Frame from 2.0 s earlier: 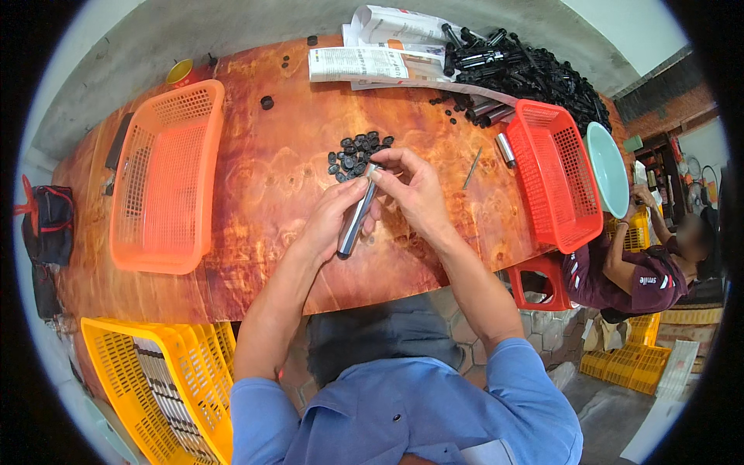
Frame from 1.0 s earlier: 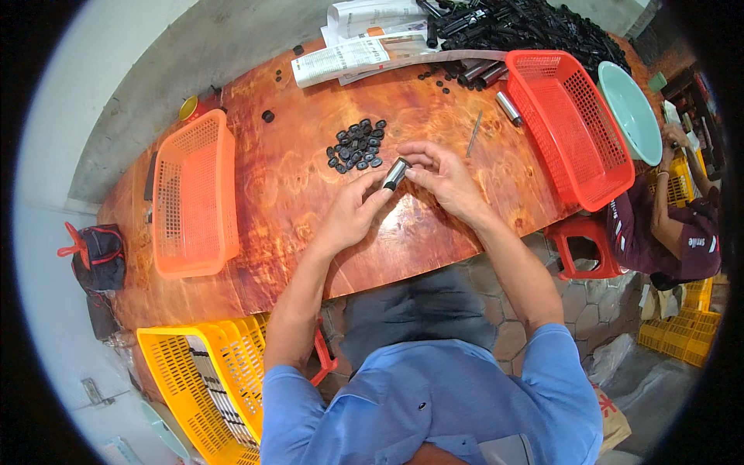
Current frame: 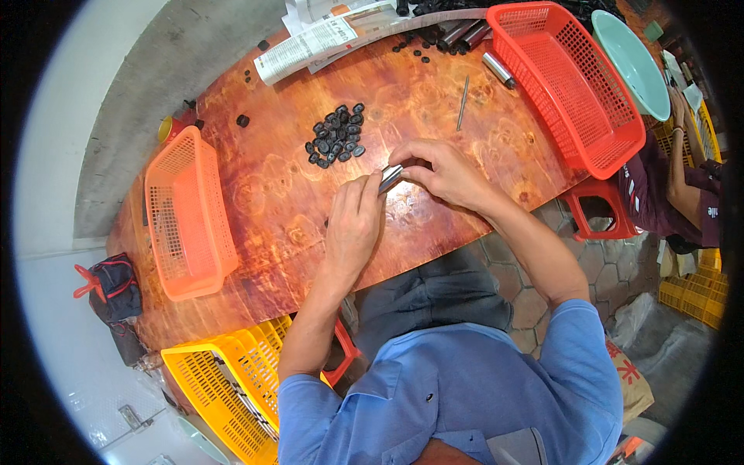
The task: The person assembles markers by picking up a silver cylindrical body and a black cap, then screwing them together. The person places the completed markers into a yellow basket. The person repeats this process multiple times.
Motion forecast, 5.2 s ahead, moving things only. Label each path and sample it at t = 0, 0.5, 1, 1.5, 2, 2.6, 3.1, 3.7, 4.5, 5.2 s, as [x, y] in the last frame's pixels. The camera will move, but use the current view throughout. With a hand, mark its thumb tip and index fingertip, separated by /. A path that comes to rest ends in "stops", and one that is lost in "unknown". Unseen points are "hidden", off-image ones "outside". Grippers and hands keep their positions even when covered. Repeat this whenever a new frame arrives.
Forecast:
silver cylindrical body with black end: [382, 183] [388, 186] [389, 185] [386, 191] [383, 187] [382, 181] [354, 201] [356, 186] [323, 168] [319, 178]
left hand: [380, 198]/[376, 170] [383, 199]/[381, 178] [382, 199]/[382, 178] [387, 206]/[378, 183] [385, 200]/[378, 179] [385, 192]/[376, 174] [333, 174]/[360, 170] [337, 156]/[364, 162] [310, 145]/[329, 140] [318, 158]/[316, 147]
right hand: [404, 173]/[397, 163] [412, 180]/[405, 170] [376, 138]/[382, 116] [381, 140]/[386, 112] [380, 137]/[385, 106] [374, 126]/[387, 99] [379, 116]/[390, 102] [370, 128]/[377, 113] [380, 128]/[383, 120] [371, 161]/[362, 153]

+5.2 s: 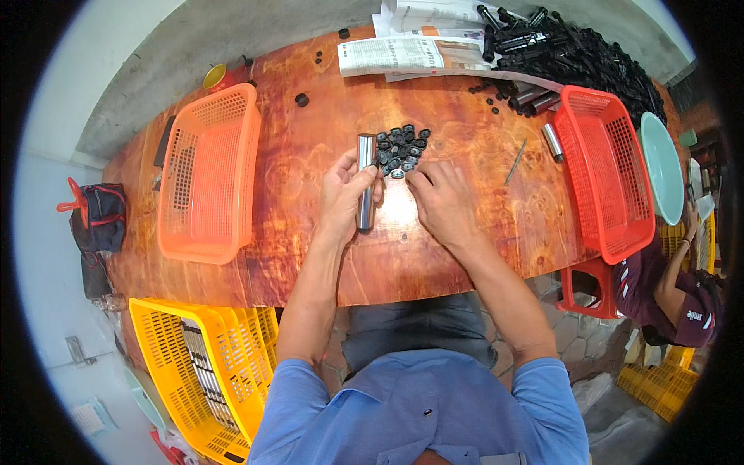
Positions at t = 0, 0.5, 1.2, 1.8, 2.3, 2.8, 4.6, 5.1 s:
left hand: [374, 166]/[373, 154] [378, 169]/[375, 152] [358, 157]/[377, 150] [359, 157]/[381, 162] [357, 152]/[383, 153] [361, 156]/[384, 161] [378, 170]/[377, 148] [372, 160]/[387, 153]

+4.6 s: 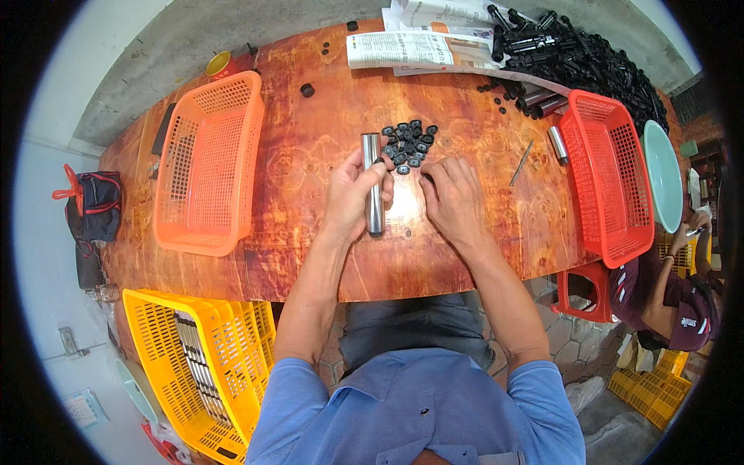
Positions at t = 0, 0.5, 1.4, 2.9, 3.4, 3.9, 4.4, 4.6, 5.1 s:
silver cylindrical body with black end: [374, 186] [380, 185] [374, 183] [380, 176] [390, 181] [395, 182] [400, 183] stops
small black oval cap: hidden hidden hidden hidden hidden hidden [441, 141] [440, 143] [454, 195]
left hand: [385, 164]/[384, 142] [379, 154]/[394, 147] [358, 146]/[394, 152] [385, 166]/[391, 145] [393, 168]/[399, 149] [399, 170]/[409, 150] [405, 172]/[409, 147] stops
right hand: [427, 179]/[428, 172] [426, 179]/[428, 171] [427, 179]/[428, 172] [432, 175]/[434, 164] [433, 178]/[434, 165] [442, 145]/[438, 130] [459, 143]/[458, 134] [449, 146]/[449, 137] [474, 152]/[475, 146]

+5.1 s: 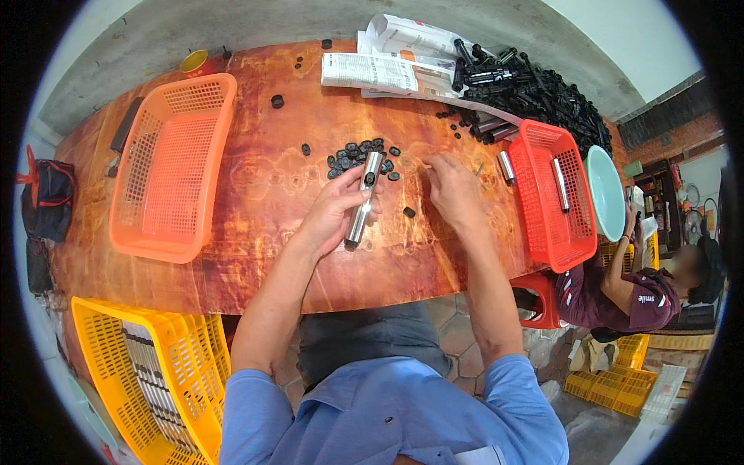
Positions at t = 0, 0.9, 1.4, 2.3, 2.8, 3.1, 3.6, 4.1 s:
silver cylindrical body with black end: [363, 201] [374, 205] [379, 209] [385, 203] [386, 205] [387, 206] [389, 211] [385, 214]
small black oval cap: [409, 212] [414, 204] [408, 186] [414, 190] [414, 190] [416, 189] [394, 191] [391, 198]
left hand: [369, 191]/[373, 166] [380, 199]/[389, 172] [384, 200]/[392, 177] [385, 201]/[385, 172] [386, 200]/[384, 171] [386, 200]/[386, 172] [391, 207]/[389, 175] [383, 196]/[390, 180]
right hand: [431, 172]/[431, 166] [417, 212]/[419, 199] [410, 197]/[415, 181] [471, 184]/[476, 179] [425, 194]/[428, 180] [417, 195]/[421, 183] [400, 200]/[400, 184] [397, 207]/[395, 191]

